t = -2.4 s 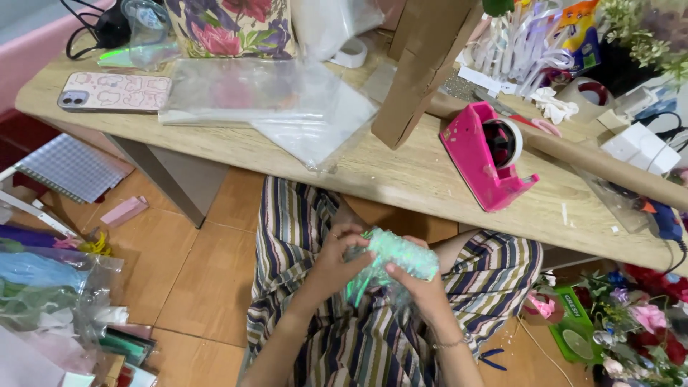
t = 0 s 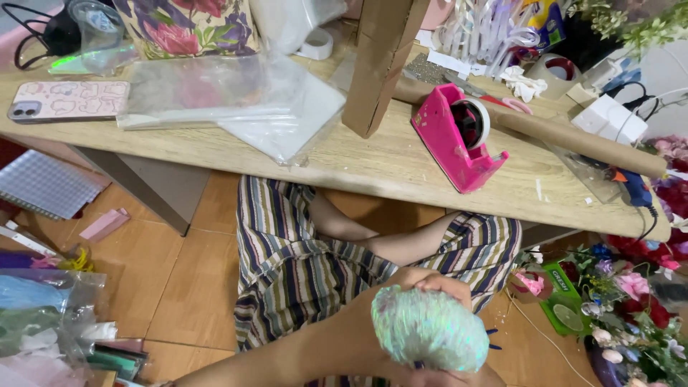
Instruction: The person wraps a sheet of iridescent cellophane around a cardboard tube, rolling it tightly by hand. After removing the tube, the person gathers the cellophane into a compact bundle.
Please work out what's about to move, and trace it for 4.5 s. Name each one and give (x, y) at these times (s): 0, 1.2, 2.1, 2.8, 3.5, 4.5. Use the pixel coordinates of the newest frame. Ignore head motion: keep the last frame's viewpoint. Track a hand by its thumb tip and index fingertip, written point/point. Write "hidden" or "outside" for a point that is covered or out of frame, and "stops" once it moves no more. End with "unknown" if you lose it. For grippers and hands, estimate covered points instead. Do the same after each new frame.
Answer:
iridescent cellophane bundle: (428, 328) (416, 236) (403, 255) (419, 280) (418, 311) (417, 320)
left hand: (441, 386)/(446, 303) (408, 254)/(395, 220) (438, 277)/(436, 239) (440, 318)/(437, 270) (431, 356)/(443, 310) (392, 346)/(394, 321)
right hand: outside/(407, 381) (443, 246)/(460, 266) (426, 284)/(414, 231) (502, 243)/(434, 252) (436, 281)/(381, 282) (452, 280)/(403, 290)

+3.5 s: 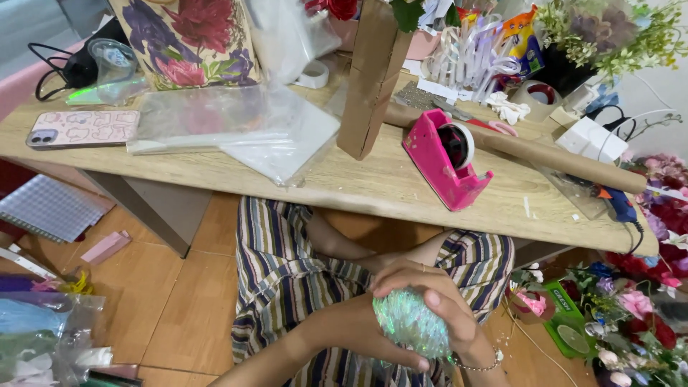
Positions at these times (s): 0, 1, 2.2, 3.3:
iridescent cellophane bundle: (412, 324) (411, 333) (408, 289) (363, 252)
left hand: (425, 368)/(437, 324) (387, 359)/(390, 336) (422, 319)/(415, 296) (393, 276)/(374, 243)
right hand: (426, 293)/(376, 296) (441, 292)/(397, 304) (435, 247)/(381, 269) (407, 277)/(413, 254)

